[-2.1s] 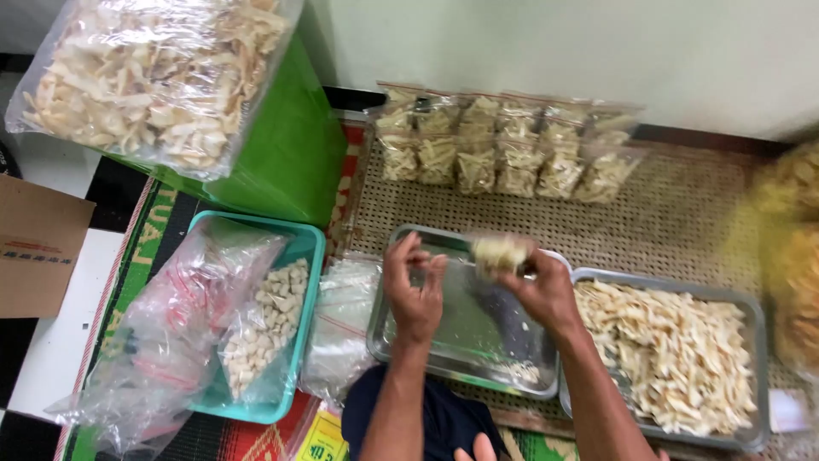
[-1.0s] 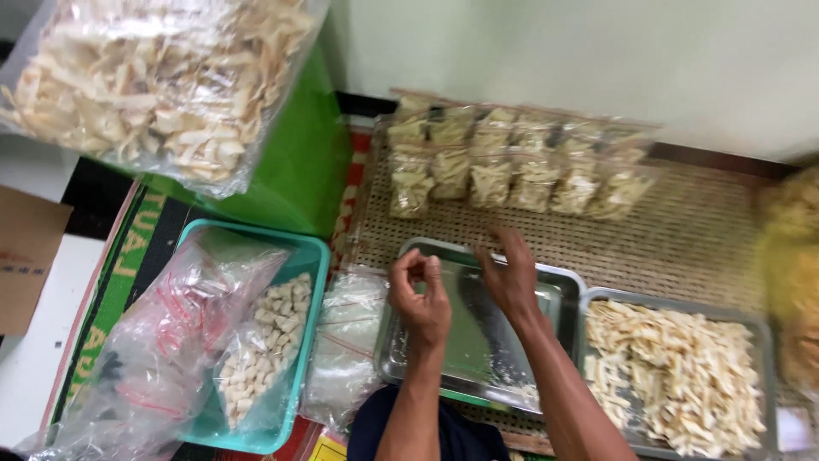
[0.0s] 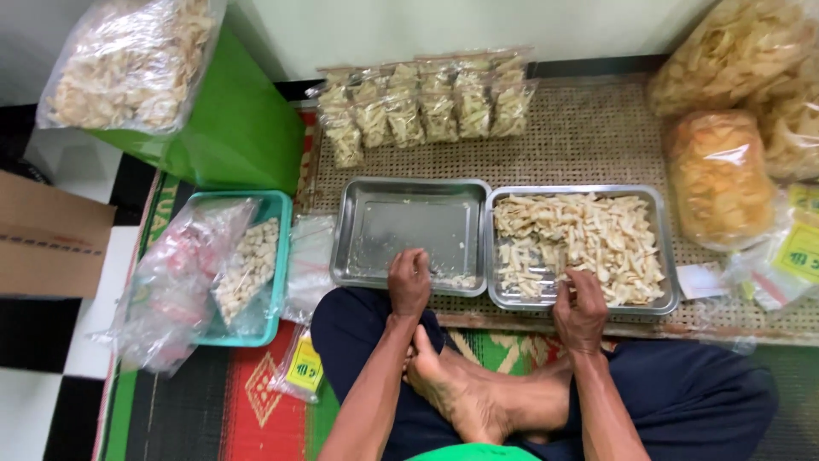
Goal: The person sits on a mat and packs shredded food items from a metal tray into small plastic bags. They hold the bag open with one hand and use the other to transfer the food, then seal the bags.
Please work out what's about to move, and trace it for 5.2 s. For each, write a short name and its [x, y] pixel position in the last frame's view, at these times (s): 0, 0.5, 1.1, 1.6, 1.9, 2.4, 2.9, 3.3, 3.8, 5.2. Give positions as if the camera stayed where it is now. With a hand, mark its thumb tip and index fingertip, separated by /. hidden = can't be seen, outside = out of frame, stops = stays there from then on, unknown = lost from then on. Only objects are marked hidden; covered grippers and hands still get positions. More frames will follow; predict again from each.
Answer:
small clear zip bag: hidden hidden hidden [309, 256] [301, 253] [371, 254] [446, 262] [500, 272] [495, 292] [482, 285]
left hand: [420, 255]/[422, 255] [315, 269]/[312, 257] [301, 288]/[304, 298] [297, 280]/[296, 285] [307, 276]/[275, 282] [347, 253]/[348, 259] [401, 258]/[385, 249] [505, 283]/[497, 291] [493, 293]/[480, 280] [513, 296]/[479, 263]
right hand: [565, 284]/[566, 273] [556, 281]/[556, 274] [321, 276]/[325, 263] [316, 253]/[316, 256] [322, 243]/[322, 237] [394, 247]/[402, 225] [462, 258]/[467, 263] [494, 298]/[501, 301] [506, 291]/[508, 287] [545, 276]/[548, 274]

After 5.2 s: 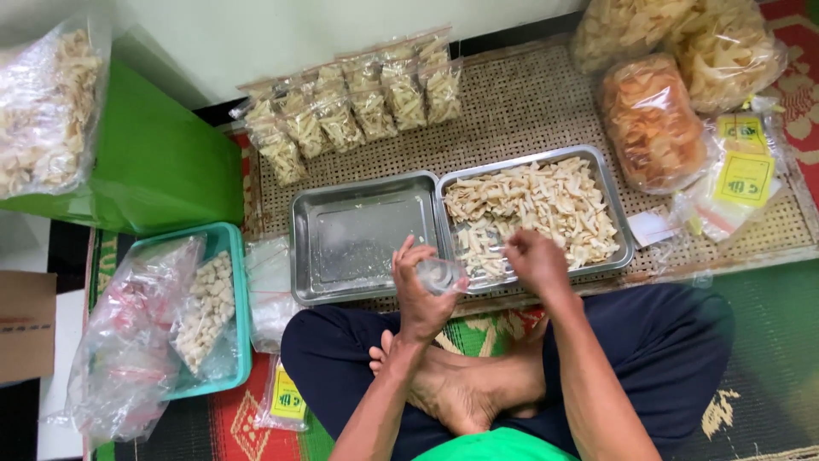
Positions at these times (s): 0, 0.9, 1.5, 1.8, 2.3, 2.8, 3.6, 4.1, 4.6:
small clear zip bag: [439, 275] [449, 260] [472, 251] [473, 255] [475, 250] [480, 242] [460, 246] [420, 264] [425, 261]
left hand: [471, 280]/[432, 254] [473, 267]/[440, 236] [497, 257]/[468, 232] [504, 261]/[476, 236] [504, 256]/[473, 233] [508, 251]/[478, 229] [487, 252]/[453, 229] [450, 270]/[405, 234] [457, 265]/[421, 235]
right hand: [503, 252]/[507, 249] [511, 249]/[512, 239] [494, 253]/[497, 242] [479, 251]/[482, 248] [482, 255]/[474, 226] [499, 252]/[504, 261] [487, 231]/[493, 221] [465, 233]/[451, 212] [484, 245]/[484, 245]

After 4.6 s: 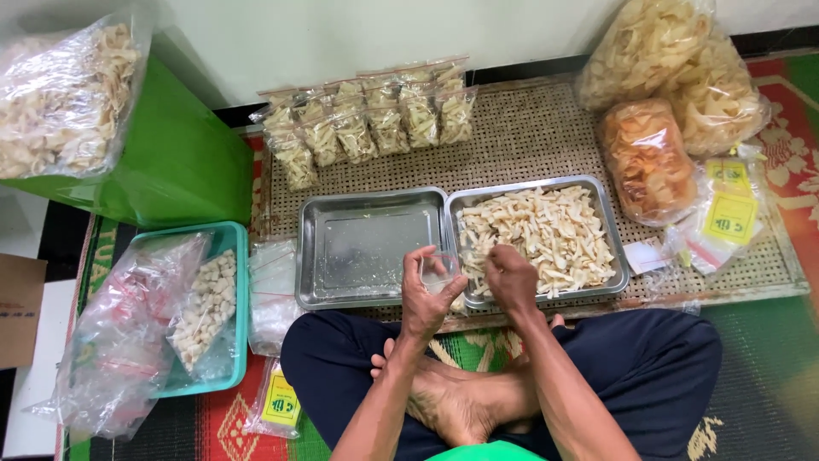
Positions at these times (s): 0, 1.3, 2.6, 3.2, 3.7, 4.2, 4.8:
small clear zip bag: [436, 271] [485, 269] [484, 263] [456, 256] [445, 262] [459, 262] [475, 265]
left hand: [468, 277]/[434, 246] [506, 281]/[486, 245] [513, 283]/[474, 225] [491, 268]/[458, 226] [480, 275]/[447, 233] [493, 277]/[461, 241] [497, 272]/[478, 242]
right hand: [488, 262]/[488, 262] [507, 265]/[506, 262] [505, 271]/[501, 276] [502, 280]/[505, 266] [489, 281]/[494, 277] [510, 260]/[517, 255] [477, 260]/[481, 258]

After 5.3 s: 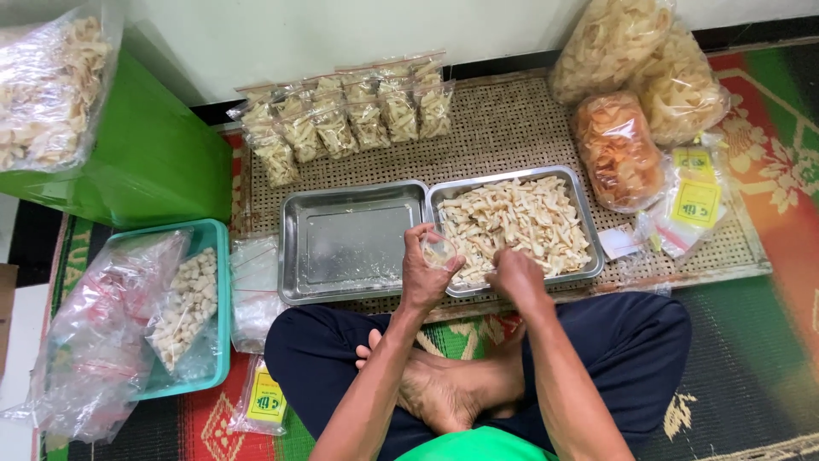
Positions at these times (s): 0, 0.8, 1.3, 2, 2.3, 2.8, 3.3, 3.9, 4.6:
small clear zip bag: [436, 251] [437, 252] [456, 255] [452, 255] [455, 257] [453, 260] [436, 260] [435, 259] [468, 250]
left hand: [468, 260]/[433, 226] [465, 261]/[430, 227] [478, 265]/[454, 230] [474, 263]/[442, 229] [479, 264]/[448, 229] [477, 267]/[444, 235] [462, 267]/[427, 234] [458, 265]/[426, 232] [490, 261]/[469, 228]
right hand: [484, 283]/[493, 276] [496, 257]/[497, 249] [465, 253]/[470, 245] [554, 280]/[555, 285] [546, 297]/[550, 305] [541, 297]/[540, 301] [473, 278]/[479, 269] [477, 268]/[474, 262] [476, 254]/[474, 245]

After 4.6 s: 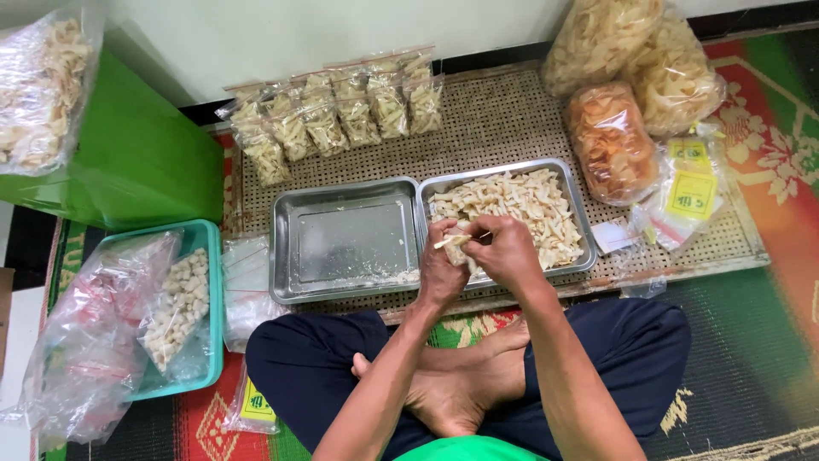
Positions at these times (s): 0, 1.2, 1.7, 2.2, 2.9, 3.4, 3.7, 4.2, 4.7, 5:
small clear zip bag: [456, 246] [455, 228] [461, 233] [449, 234] [417, 251] [437, 243] [450, 239] [452, 233] [449, 233] [425, 233]
left hand: [478, 256]/[457, 223] [476, 240]/[446, 208] [492, 242]/[460, 204] [477, 251]/[442, 203] [444, 259]/[413, 234] [459, 252]/[434, 223] [473, 250]/[450, 219] [477, 248]/[454, 214] [481, 243]/[455, 212] [457, 243]/[424, 215]
right hand: [463, 249]/[461, 241] [456, 238]/[464, 237] [487, 202]/[455, 216] [462, 227]/[463, 234] [457, 268]/[462, 266] [484, 238]/[490, 229] [462, 246]/[464, 246] [451, 227]/[468, 224] [453, 219]/[457, 222] [470, 271]/[477, 256]

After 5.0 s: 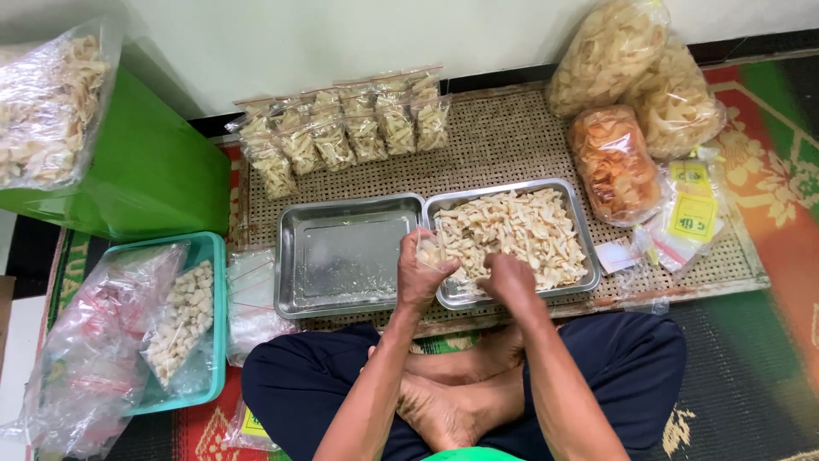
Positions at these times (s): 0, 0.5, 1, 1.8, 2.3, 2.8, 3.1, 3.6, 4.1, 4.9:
small clear zip bag: [433, 252] [430, 257] [443, 255] [450, 254] [455, 254] [457, 261] [460, 259] [466, 258] [469, 255] [467, 264]
left hand: [465, 264]/[432, 235] [459, 268]/[436, 243] [469, 266]/[439, 233] [482, 263]/[453, 234] [489, 266]/[458, 235] [484, 275]/[458, 247] [479, 272]/[458, 247] [461, 271]/[440, 235] [453, 253]/[455, 238] [501, 298]/[452, 236]
right hand: [475, 289]/[481, 275] [469, 280]/[474, 275] [492, 258]/[503, 250] [464, 256]/[464, 247] [471, 250]/[471, 242] [459, 245]/[473, 249] [465, 243]/[482, 241] [487, 248]/[482, 250] [492, 249]/[493, 243] [473, 249]/[476, 254]

